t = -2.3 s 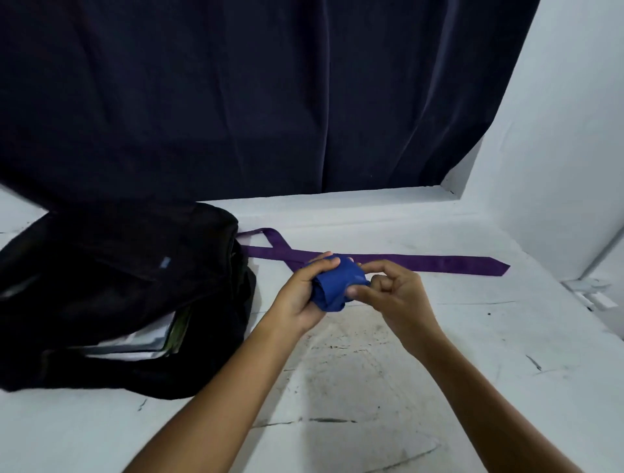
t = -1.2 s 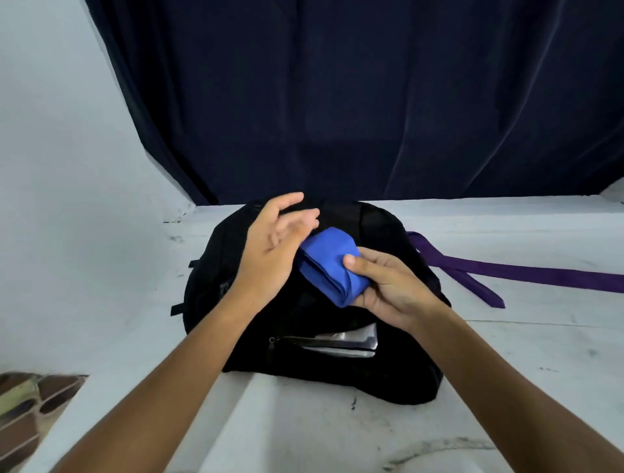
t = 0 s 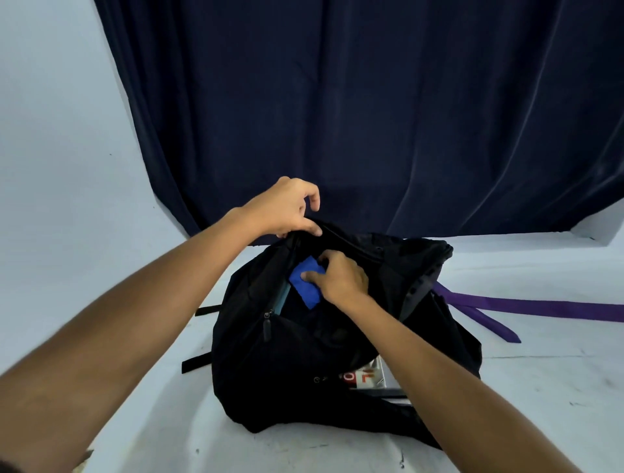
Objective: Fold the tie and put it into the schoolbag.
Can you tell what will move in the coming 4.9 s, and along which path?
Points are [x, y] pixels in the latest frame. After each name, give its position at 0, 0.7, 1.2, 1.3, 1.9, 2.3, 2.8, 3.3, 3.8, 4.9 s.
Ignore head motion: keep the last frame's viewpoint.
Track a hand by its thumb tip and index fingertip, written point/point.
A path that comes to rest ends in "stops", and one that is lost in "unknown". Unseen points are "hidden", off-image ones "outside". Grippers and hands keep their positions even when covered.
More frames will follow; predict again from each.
blue tie: [307, 281] [313, 278] [319, 301] [319, 301] [319, 301] [319, 301] [319, 301] hidden hidden hidden
purple tie: [507, 305] [507, 305] [507, 305] [507, 305] [514, 314] [506, 316] [501, 315] [555, 281] [587, 279] [551, 250]
black backpack: [336, 332] [336, 338] [346, 342] [351, 341] [552, 268] stops
left hand: [322, 232]/[313, 212] [329, 239]/[320, 217] [342, 259]/[330, 238] [352, 268]/[343, 243] [501, 282]/[485, 270] [505, 299]/[488, 288] [561, 296]/[566, 295] outside outside outside
right hand: [303, 270]/[319, 260] [304, 263]/[329, 269] [335, 300]/[330, 292] [360, 275]/[355, 268] [489, 324]/[506, 323] [482, 331]/[503, 324] [620, 270]/outside outside outside outside

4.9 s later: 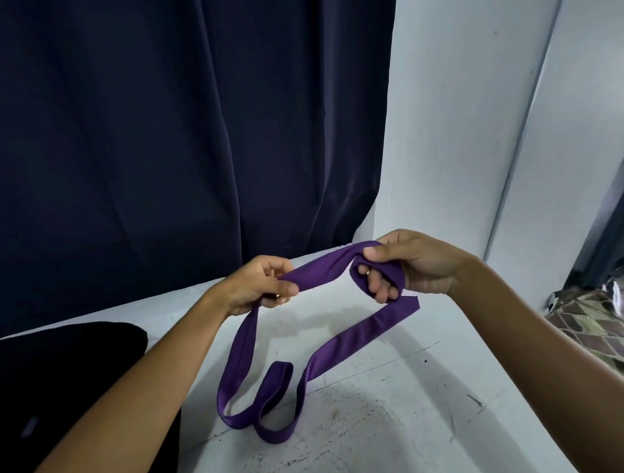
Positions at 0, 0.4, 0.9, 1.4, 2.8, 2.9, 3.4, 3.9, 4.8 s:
purple tie: [317, 273] [310, 264] [350, 221] [351, 264] [311, 261] [311, 280] [347, 265] [335, 279] [312, 260]
left hand: [303, 296]/[295, 289] [298, 274]/[294, 282] [358, 225]/[351, 240] [340, 274]/[341, 267] [303, 272]/[316, 272] [315, 270]/[332, 265] [323, 304]/[320, 286] [294, 305]/[299, 290] [292, 282]/[290, 264]
right hand: [366, 254]/[365, 274] [380, 222]/[363, 237] [351, 160]/[334, 157] [390, 193]/[385, 184] [360, 203]/[342, 206] [357, 196]/[344, 192] [383, 189]/[379, 195] [402, 218]/[398, 217] [372, 234]/[361, 259]

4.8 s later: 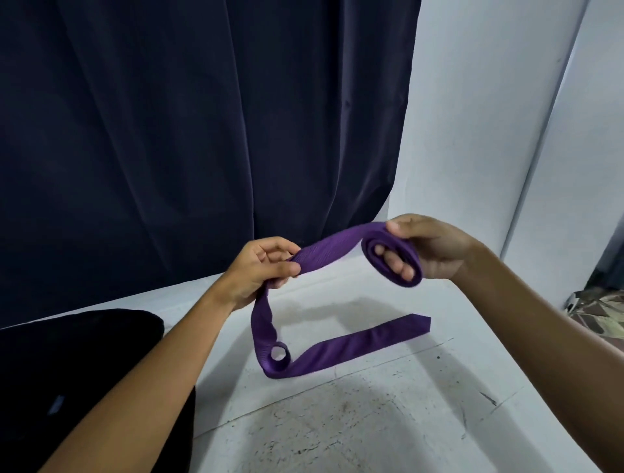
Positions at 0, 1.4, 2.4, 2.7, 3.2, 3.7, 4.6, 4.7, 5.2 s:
purple tie: [327, 252] [326, 260] [376, 221] [367, 201] [375, 219] [346, 266] [384, 219] [381, 205] [425, 151]
left hand: [305, 273]/[303, 256] [324, 229]/[326, 220] [314, 229]/[308, 216] [385, 236]/[339, 197] [359, 254]/[346, 219] [330, 233]/[334, 229] [366, 263]/[338, 213] [394, 258]/[344, 204] [348, 245]/[351, 240]
right hand: [388, 226]/[376, 251] [334, 227]/[353, 255] [400, 162]/[387, 202] [381, 135]/[367, 172] [403, 151]/[383, 159] [340, 239]/[354, 276] [387, 167]/[380, 198] [386, 149]/[375, 181] [456, 98]/[435, 114]

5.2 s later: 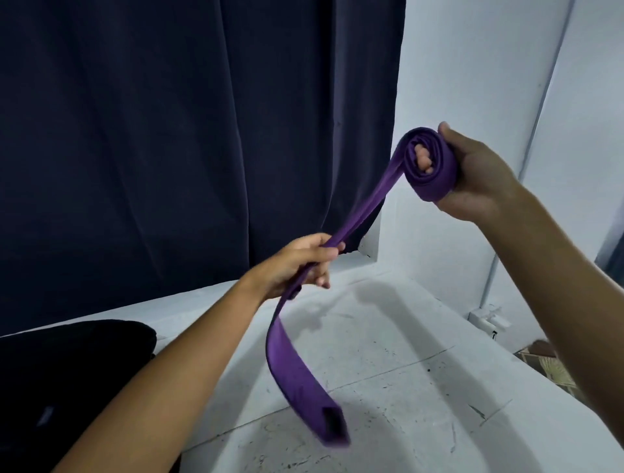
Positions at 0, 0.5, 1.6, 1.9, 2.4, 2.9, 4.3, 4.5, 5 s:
purple tie: [409, 171] [371, 201] [348, 291] [351, 263] [348, 269] [332, 327] [313, 396] [302, 387] [226, 361]
left hand: [338, 258]/[342, 253] [381, 240]/[370, 229] [307, 315]/[325, 280] [328, 320]/[331, 298] [340, 320]/[327, 276] [323, 312]/[327, 292] [297, 361]/[307, 366] [288, 352]/[300, 357] [196, 339]/[175, 322]
right hand: [437, 123]/[418, 137] [375, 145]/[353, 171] [367, 290]/[350, 309] [365, 230]/[345, 253] [356, 223]/[341, 227] [339, 299]/[326, 318] [308, 377]/[312, 377] [301, 367]/[307, 365] [218, 351]/[215, 339]

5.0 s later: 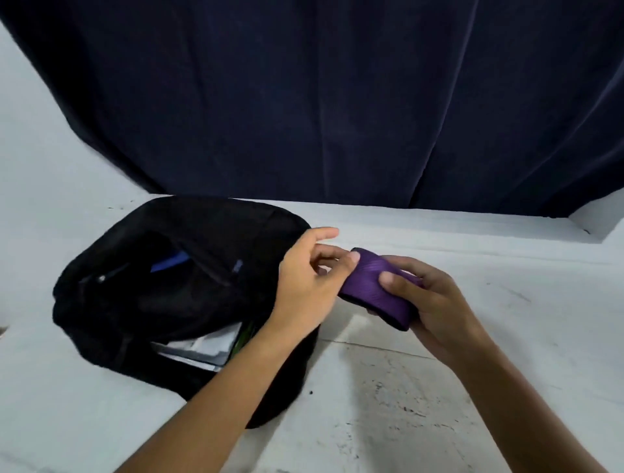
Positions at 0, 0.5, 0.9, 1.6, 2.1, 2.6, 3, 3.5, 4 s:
purple tie: [380, 289] [193, 291] [126, 300] [161, 278] [160, 257] [134, 267] [111, 276] [111, 276] hidden
black backpack: [185, 297] [185, 297] [185, 297] [175, 302] [163, 296] [160, 301] [151, 305] [151, 305] [143, 303]
left hand: [357, 255]/[341, 231] [170, 285]/[192, 195] [92, 236]/[126, 170] [176, 212]/[188, 182] [162, 184]/[166, 157] [162, 203]/[169, 177] [96, 225]/[98, 226] [53, 281]/[85, 259] [78, 296]/[94, 283]
right hand: [384, 279]/[372, 262] [158, 274]/[181, 228] [100, 296]/[136, 270] [154, 257]/[163, 263] [153, 240]/[159, 246] [136, 248]/[147, 250] [90, 310]/[86, 320] [71, 294]/[83, 312] [70, 295]/[90, 319]

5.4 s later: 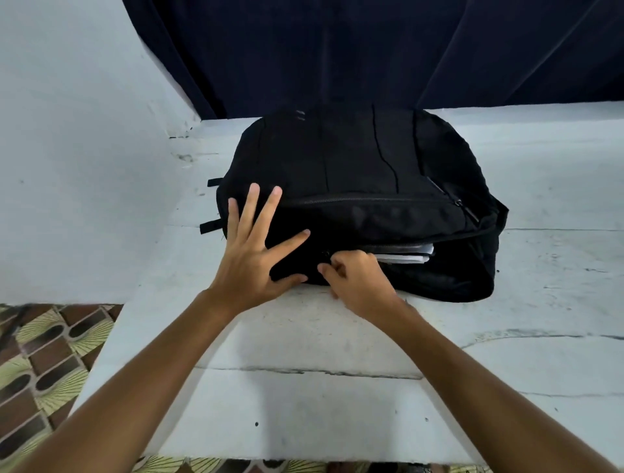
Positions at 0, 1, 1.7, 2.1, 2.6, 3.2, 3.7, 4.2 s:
black backpack: [359, 200] [368, 194] [393, 193] [403, 194] [393, 197] [360, 235] [360, 228] [360, 228]
left hand: [309, 265]/[304, 225] [453, 269]/[453, 251] [475, 268]/[457, 271] [480, 286]/[464, 256] [353, 205]/[339, 207] [205, 195]/[269, 209] [349, 347]/[327, 308] [344, 341]/[335, 312]
right hand: [318, 263]/[338, 284] [511, 259]/[507, 272] [499, 206]/[499, 218] [514, 156]/[498, 183] [507, 104]/[457, 164] [514, 203]/[431, 254] [447, 315]/[458, 330] [359, 329]/[403, 333]

